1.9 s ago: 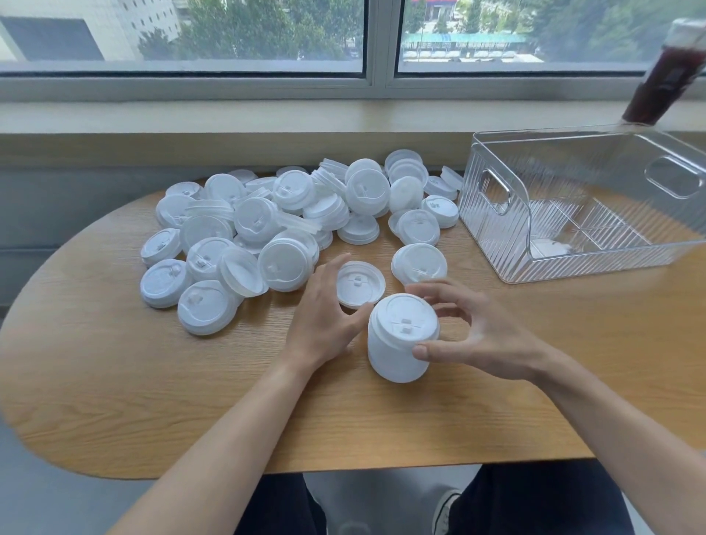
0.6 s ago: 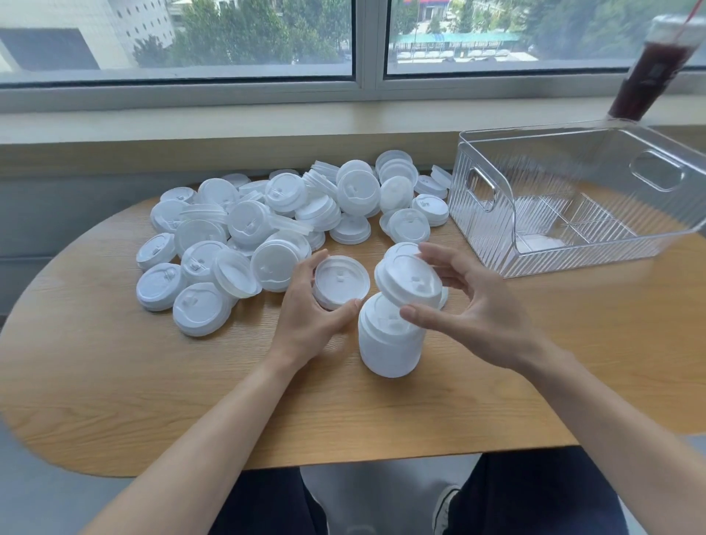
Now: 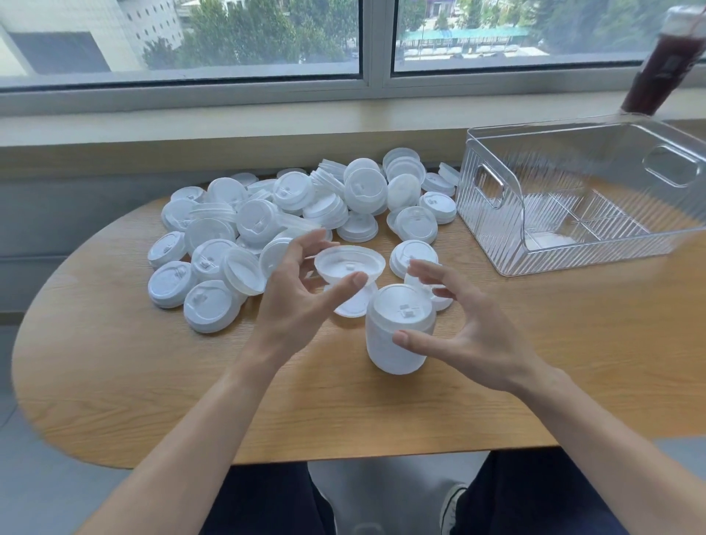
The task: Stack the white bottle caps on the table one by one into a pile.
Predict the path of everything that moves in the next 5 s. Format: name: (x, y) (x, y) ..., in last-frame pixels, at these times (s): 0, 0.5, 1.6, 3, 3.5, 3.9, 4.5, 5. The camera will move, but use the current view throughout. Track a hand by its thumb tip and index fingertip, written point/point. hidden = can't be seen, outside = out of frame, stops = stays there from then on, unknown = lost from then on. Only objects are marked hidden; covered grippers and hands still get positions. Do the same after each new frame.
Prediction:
white plastic lid: (350, 264) (401, 248) (400, 305) (402, 310) (403, 309) (403, 309) hidden hidden
white plastic lid: (431, 289) (431, 289) (431, 289) (431, 289) (431, 289) (434, 272) (400, 301) (401, 307)
white plastic lid: (353, 299) (353, 299) (353, 299) (353, 299) (353, 299) (353, 299) (340, 285) (341, 288)
left hand: (362, 276)/(329, 231) (409, 292)/(376, 223) (420, 331)/(386, 280) (411, 340)/(390, 281) (345, 313)/(343, 291) (343, 310)/(330, 269) (356, 308)/(331, 260) (359, 310)/(328, 258)
right hand: (399, 342)/(408, 266) (434, 268)/(439, 242) (408, 340)/(413, 289) (417, 315)/(406, 286) (432, 295)/(450, 266) (419, 293)/(449, 261) (398, 335)/(400, 272) (399, 338)/(405, 276)

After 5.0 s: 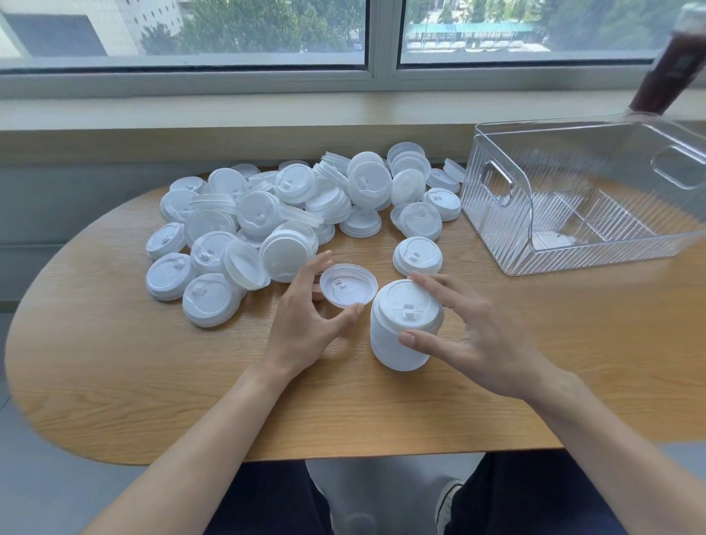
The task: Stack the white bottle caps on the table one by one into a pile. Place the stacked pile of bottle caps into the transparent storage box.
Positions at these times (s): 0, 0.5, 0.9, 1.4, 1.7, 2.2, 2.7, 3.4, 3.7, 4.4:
white plastic lid: (349, 286) (353, 268) (400, 279) (408, 278) (408, 289) (409, 301) (408, 307) (409, 305) (410, 304) hidden
left hand: (362, 307)/(332, 253) (369, 292)/(328, 224) (398, 279)/(374, 238) (412, 314)/(383, 243) (424, 324)/(381, 270) (426, 336)/(383, 280) (422, 346)/(394, 282) (394, 317)/(390, 280) (396, 315)/(396, 283) (403, 316)/(405, 297)
right hand: (405, 337)/(410, 273) (402, 341)/(410, 270) (429, 295)/(436, 269) (445, 264)/(432, 253) (443, 280)/(428, 265) (433, 293)/(423, 279) (430, 309)/(414, 284) (419, 306)/(411, 279) (413, 317)/(412, 282) (382, 381)/(432, 286)

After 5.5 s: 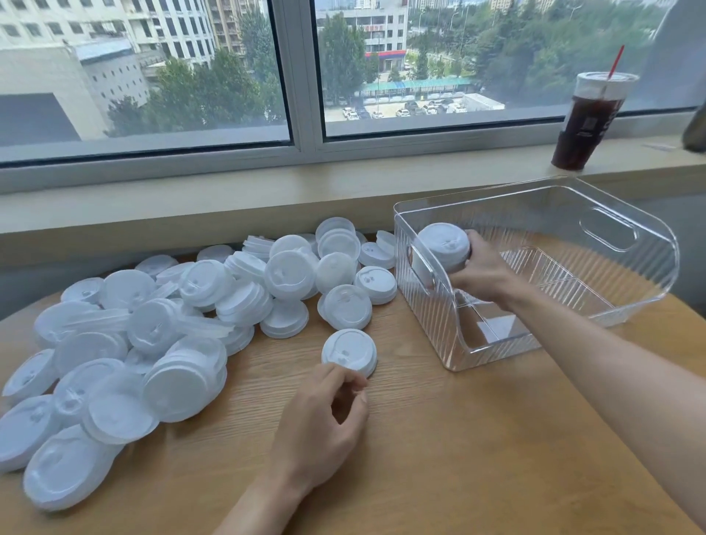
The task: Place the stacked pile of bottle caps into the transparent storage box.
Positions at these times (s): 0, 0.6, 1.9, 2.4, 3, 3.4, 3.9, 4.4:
tall stack of white lids: (443, 254) (422, 262) (409, 271) stops
white plastic lid: (349, 352) (349, 352) (350, 350) (331, 395) (332, 397) (347, 396) (345, 412) (346, 408)
white plastic lid: (176, 389) (176, 389) (176, 389) (176, 389) (210, 386) (261, 452) (263, 463) (256, 442)
transparent storage box: (529, 270) (526, 269) (511, 285) stops
left hand: (367, 398)/(367, 393) (368, 398)/(369, 392) (219, 423)/(227, 392) (198, 413)/(149, 370) (224, 414)/(174, 371) (273, 486)/(235, 418) (276, 519)/(250, 418) (267, 486)/(239, 411)
right hand: (431, 287)/(446, 243) (407, 284)/(431, 250) (319, 377)/(367, 328) (306, 435)/(349, 359) (304, 435)/(338, 369) (322, 428)/(354, 368) (329, 453)/(346, 374) (330, 445)/(356, 380)

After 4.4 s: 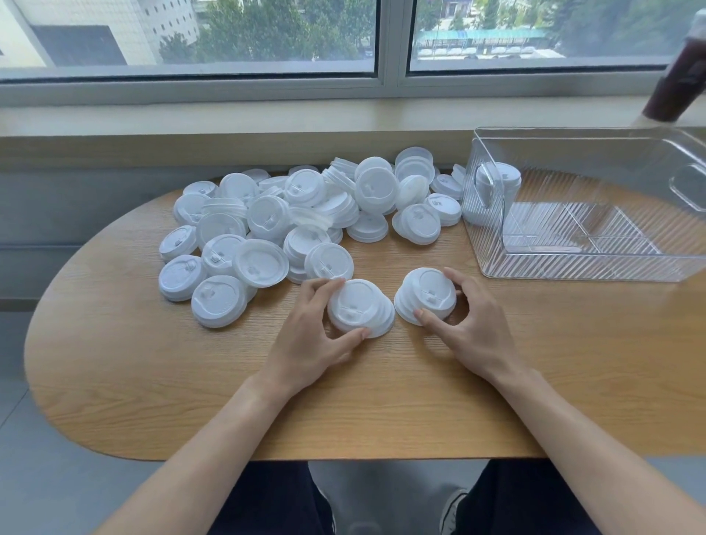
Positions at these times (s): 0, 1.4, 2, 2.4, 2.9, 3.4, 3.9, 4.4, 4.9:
white plastic lid: (428, 292) (425, 290) (425, 290) (433, 292) (409, 340) hidden hidden hidden hidden
white plastic lid: (356, 306) (413, 344) (409, 346) (409, 346) hidden hidden hidden hidden hidden
white plastic lid: (373, 317) (373, 317) (373, 317) (368, 303) (366, 297) (409, 335) (409, 341) stops
left hand: (366, 334)/(344, 281) (437, 368)/(402, 317) (353, 316)/(350, 283) (358, 326)/(362, 272) (374, 323)/(353, 280) (426, 366)/(398, 310) (432, 370)/(396, 317) (409, 342)/(386, 305) (333, 292)/(308, 246)
right hand: (416, 314)/(440, 271) (439, 310)/(432, 271) (421, 308)/(434, 261) (412, 311)/(435, 272) (390, 365)/(409, 317) (443, 334)/(433, 306) (420, 345)/(416, 316) (426, 322)/(424, 298) (420, 253)/(439, 233)

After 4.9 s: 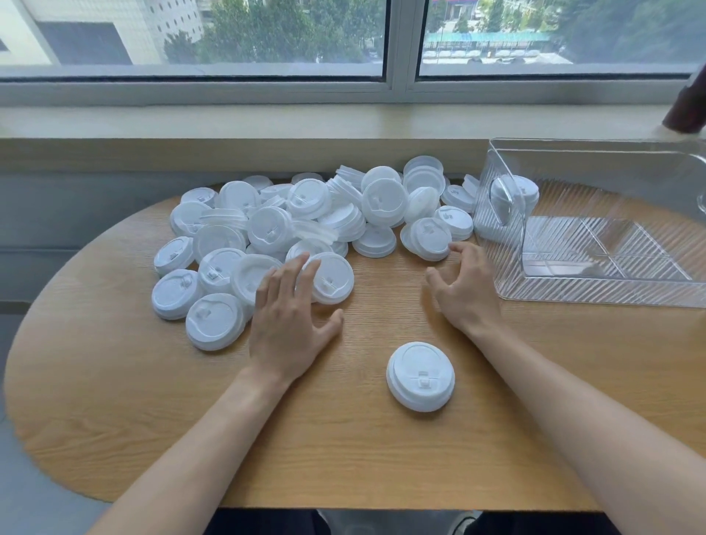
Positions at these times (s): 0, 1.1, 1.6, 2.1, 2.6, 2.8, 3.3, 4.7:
white plastic lid: (329, 278) (349, 304) (418, 366) (426, 377) hidden hidden hidden hidden
white plastic lid: (429, 238) (434, 293) (461, 314) (455, 324) (434, 339) (432, 347) (427, 367) (414, 361)
left hand: (337, 313)/(312, 263) (373, 327)/(337, 279) (457, 386)/(403, 336) (451, 368)/(416, 322) (444, 375)/(405, 323) (430, 389)/(399, 327) (367, 357)/(372, 338) (389, 274)/(364, 239)
right hand: (430, 270)/(449, 250) (422, 317)/(443, 274) (452, 342)/(474, 290) (455, 355)/(463, 301) (427, 367)/(434, 305) (424, 372)/(433, 316) (422, 393)/(419, 336) (418, 263)/(449, 231)

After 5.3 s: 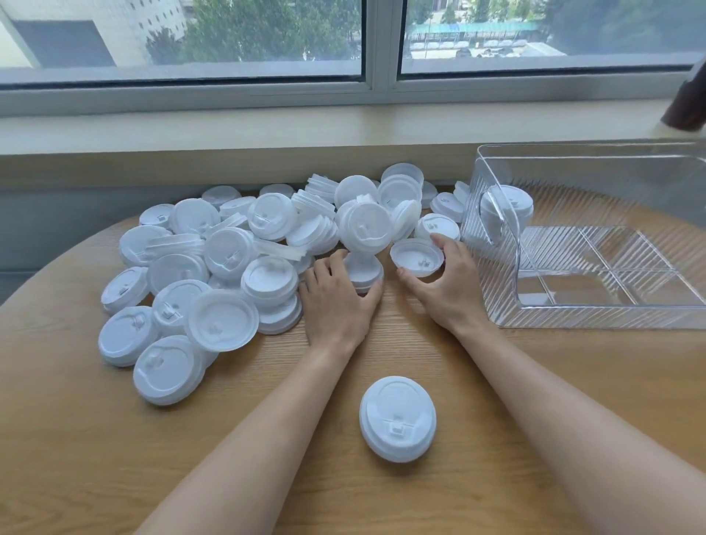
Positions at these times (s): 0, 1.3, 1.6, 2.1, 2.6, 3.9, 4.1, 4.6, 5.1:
white plastic lid: (362, 270) (335, 354) (377, 393) (402, 423) (384, 392) hidden hidden hidden hidden
white plastic lid: (417, 257) (466, 358) (471, 367) (470, 365) (476, 365) (399, 421) (401, 410) (400, 418) (400, 422)
left hand: (379, 276)/(342, 255) (357, 374)/(323, 320) (374, 431)/(368, 345) (432, 463)/(396, 358) (393, 429)/(378, 348) (396, 464)/(377, 363) (402, 463)/(381, 367) (404, 463)/(382, 370) (389, 432)/(384, 377)
right hand: (400, 271)/(431, 237) (445, 376)/(483, 316) (451, 379)/(489, 328) (457, 371)/(475, 317) (456, 379)/(481, 321) (363, 453)/(407, 372) (379, 439)/(406, 359) (401, 453)/(389, 364) (405, 440)/(409, 373)

